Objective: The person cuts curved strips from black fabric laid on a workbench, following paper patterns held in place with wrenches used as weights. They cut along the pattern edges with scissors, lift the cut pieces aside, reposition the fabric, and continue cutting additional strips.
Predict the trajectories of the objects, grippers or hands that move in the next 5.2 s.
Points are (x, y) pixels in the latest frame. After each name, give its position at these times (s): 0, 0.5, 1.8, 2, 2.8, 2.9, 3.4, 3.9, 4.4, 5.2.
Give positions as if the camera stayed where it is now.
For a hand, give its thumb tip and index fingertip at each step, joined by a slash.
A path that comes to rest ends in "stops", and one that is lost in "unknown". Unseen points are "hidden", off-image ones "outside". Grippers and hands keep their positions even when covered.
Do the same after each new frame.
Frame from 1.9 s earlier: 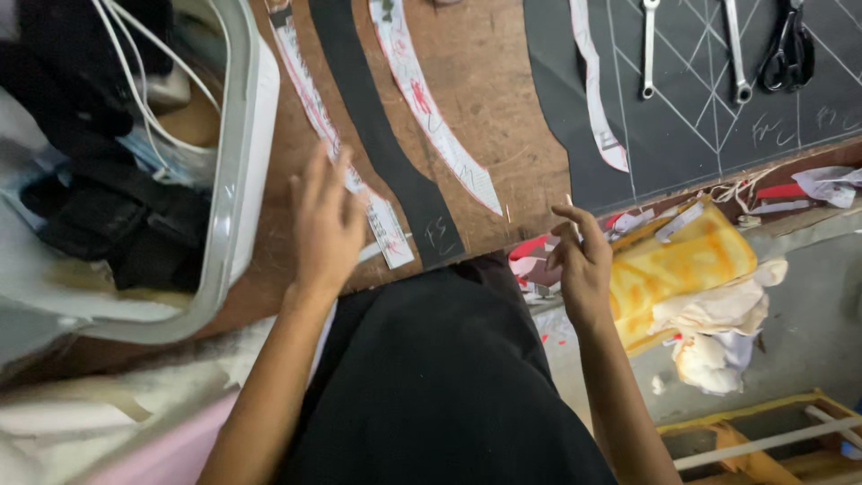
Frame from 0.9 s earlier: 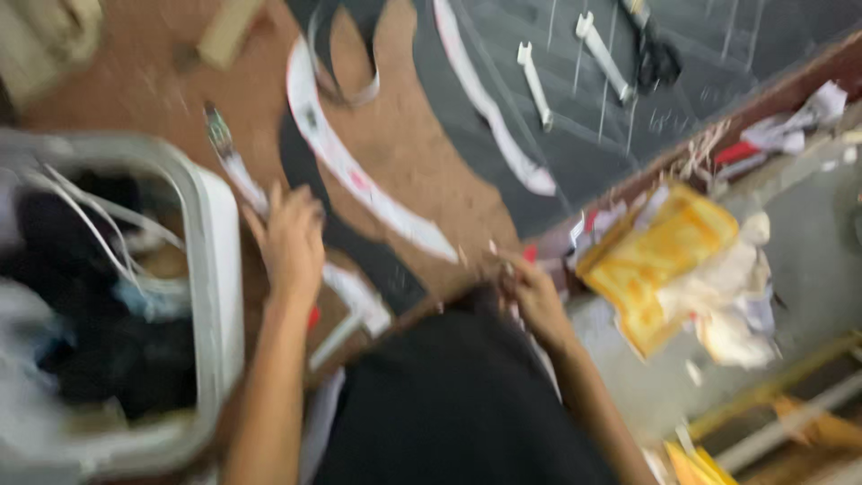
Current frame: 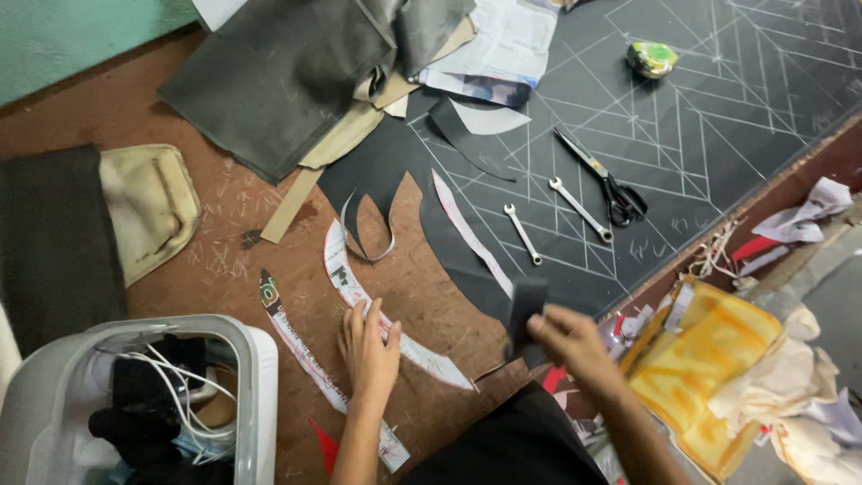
curved black fabric strip with chalk label: (528, 317) (544, 87) (542, 101) stops
narrow wavy white paper pattern: (474, 242) (474, 242) (474, 242) (474, 242) (467, 256) (470, 256) (472, 256) (471, 264) stops
white marking pencil: (534, 195) (602, 31) (549, 213) (549, 283) (542, 321) (545, 327) (552, 324) (553, 325) (550, 327) (542, 334)
left hand: (397, 324)/(375, 299) (392, 318)/(362, 297) (460, 289)/(441, 273) (503, 265)/(476, 233) (495, 279)/(465, 246) (498, 282)/(465, 247) (496, 284)/(467, 243) (503, 294)/(473, 250) (493, 286)/(467, 250) (493, 288)/(462, 248)
right hand: (534, 325)/(533, 341) (575, 32)/(568, 45) (534, 227)/(527, 220) (540, 291)/(524, 267) (536, 328)/(517, 300) (537, 332)/(518, 303) (542, 326)/(526, 300) (545, 329)/(526, 301) (549, 331)/(525, 304) (544, 339)/(517, 315)

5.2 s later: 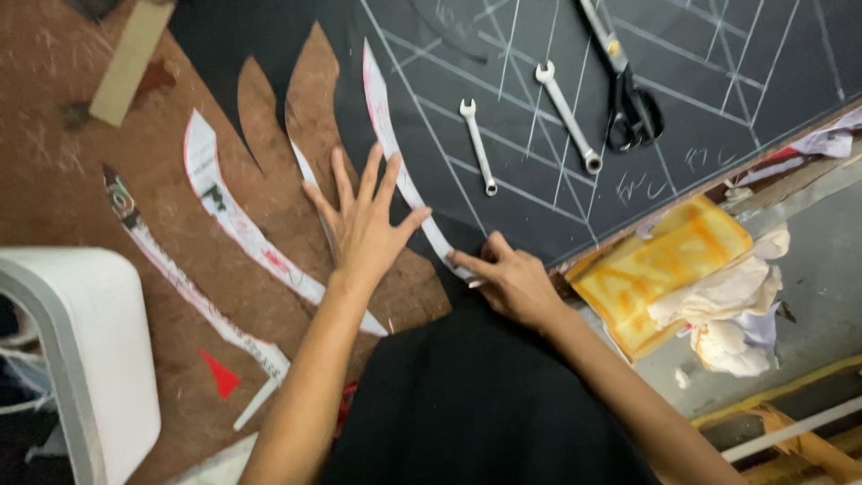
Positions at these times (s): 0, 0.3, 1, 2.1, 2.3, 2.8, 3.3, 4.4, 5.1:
white marking pencil: (475, 284) (479, 284) (485, 288) (537, 182) stops
black-handled tailor scissors: (621, 71) (621, 71) (621, 71) (621, 71) (621, 71) (620, 64) (606, 129) outside (380, 4)
left hand: (429, 215)/(394, 155) (422, 202)/(390, 150) (410, 186)/(373, 95) (323, 144)/(317, 115) (330, 119)/(322, 87) (322, 105)/(291, 73) (316, 96)/(286, 68) (324, 104)/(296, 75) (333, 108)/(299, 76)
right hand: (480, 283)/(452, 254) (486, 283)/(454, 259) (492, 286)/(457, 262) (562, 158)/(576, 132) (585, 150)/(596, 123) (620, 114)/(645, 88) (624, 131)/(602, 156) outside outside

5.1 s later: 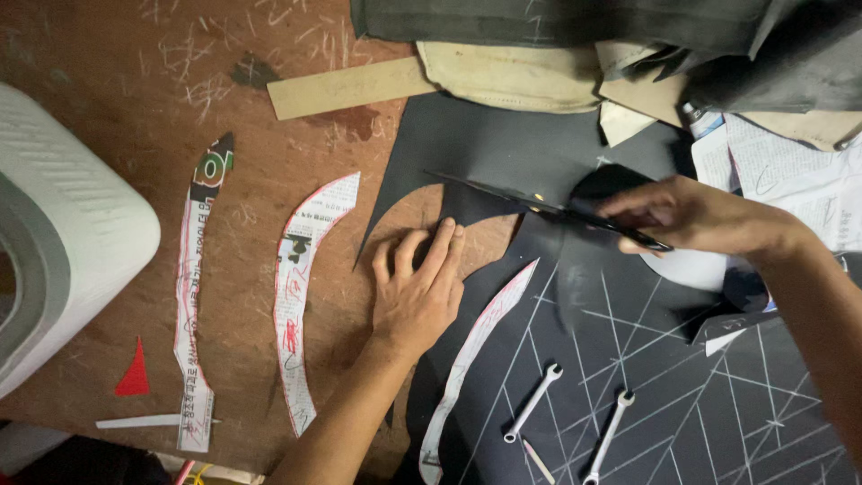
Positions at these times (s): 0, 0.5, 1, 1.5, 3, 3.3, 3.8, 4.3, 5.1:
paper pattern with dark green tip: (187, 303) (187, 303) (187, 303) (187, 303) (187, 303) (187, 303) (183, 279) (267, 254) (379, 322)
wide curved paper pattern with red scribble: (291, 307) (291, 307) (291, 307) (291, 307) (286, 327) (306, 359) (239, 345) (258, 341) (381, 332)
narrow wavy white paper pattern: (462, 366) (462, 366) (462, 366) (462, 366) (446, 389) (447, 396) stops
black-handled tailor scissors: (559, 212) (516, 197) (522, 226) (588, 419) (634, 468) stops
pointed black fabric offcut: (451, 202) (438, 189) (414, 205) (334, 448) hidden hidden hidden hidden hidden
left hand: (455, 274)/(457, 232) (458, 274)/(460, 232) (438, 265)/(445, 244) (268, 480)/(302, 447) (287, 358)/(283, 288) (284, 347)/(290, 329) (225, 294)/(189, 240) (259, 271)/(244, 256) (403, 332)/(422, 293)
right hand: (645, 246)/(604, 216) (596, 228)/(555, 201) (594, 278)/(571, 254) outside/(579, 445) (439, 413)/(455, 381) (463, 422)/(483, 395) (509, 423)/(522, 405) (499, 418)/(507, 396) outside/(512, 464)

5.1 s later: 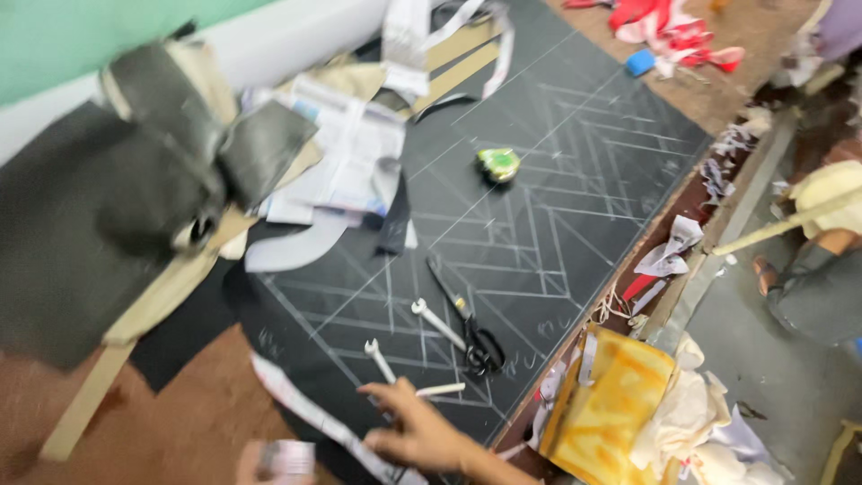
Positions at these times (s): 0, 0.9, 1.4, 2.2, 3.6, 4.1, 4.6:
paper pattern with dark green tip: (285, 461) (567, 261) (649, 167) (626, 71) outside outside outside
wide curved paper pattern with red scribble: (294, 463) (553, 275) (638, 191) (617, 83) outside outside outside
left hand: (308, 445)/(291, 413) (545, 294)/(537, 278) (638, 191)/(627, 192) (615, 70)/(609, 68) outside outside outside
right hand: (371, 443)/(364, 394) (579, 239)/(563, 229) (639, 145)/(622, 134) (640, 98)/(637, 90) unknown

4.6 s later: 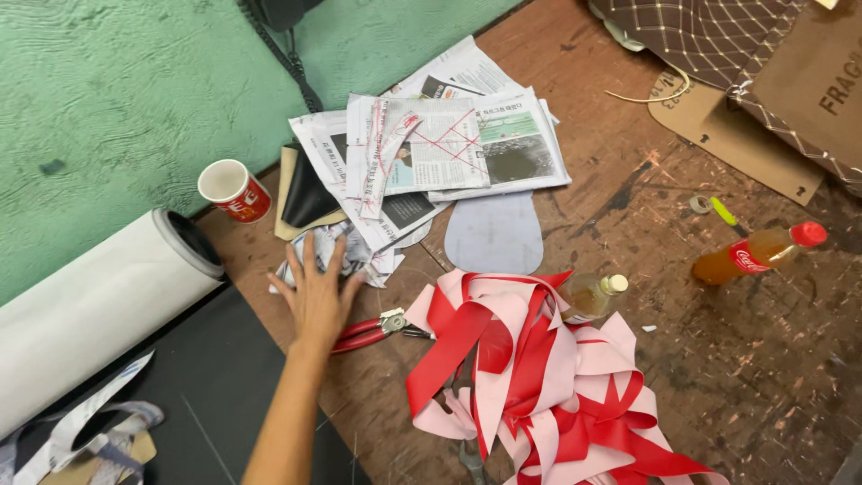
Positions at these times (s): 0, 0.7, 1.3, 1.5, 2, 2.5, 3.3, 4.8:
left hand: (360, 280)/(340, 243) outside outside outside outside outside outside outside

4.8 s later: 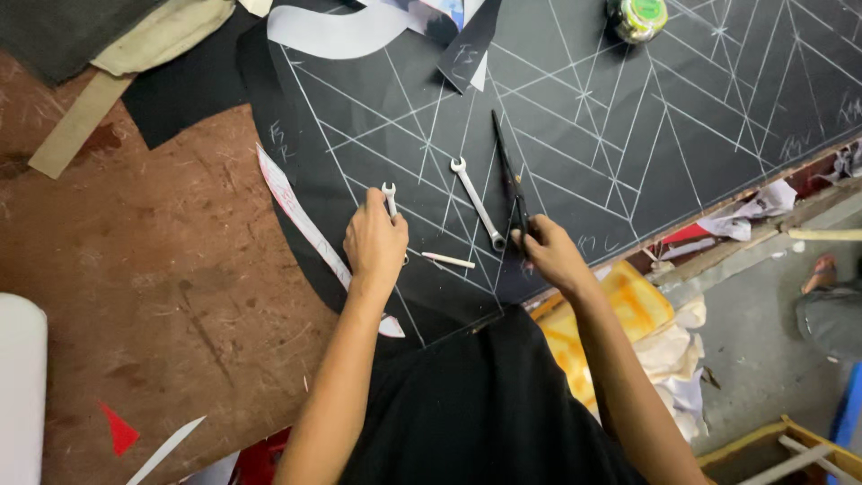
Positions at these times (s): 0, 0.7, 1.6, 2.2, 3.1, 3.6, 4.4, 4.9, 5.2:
curved black fabric strip with chalk label: (469, 47) (469, 47) (469, 47) (469, 47) (469, 47) (469, 47) outside outside (390, 28)
black-handled tailor scissors: (516, 191) (615, 162) (619, 168) stops
large silver wrench: (477, 202) (477, 202) (499, 193) (505, 198) stops
folded newspaper sheet: (431, 11) (431, 11) (431, 11) (431, 11) (431, 11) (431, 11) (431, 11) outside outside
left hand: (397, 212)/(382, 200) (423, 213)/(425, 194) (437, 260)/(440, 231) (440, 290)/(439, 285) (418, 353)/(452, 321) (448, 315)/(449, 307) (482, 7)/outside outside outside
right hand: (515, 228)/(517, 229) (605, 205)/(623, 192) (496, 209)/(505, 203) (561, 230)/(563, 222) (526, 322)/(521, 301) (545, 320)/(547, 313) (567, 234)/(576, 222) stops

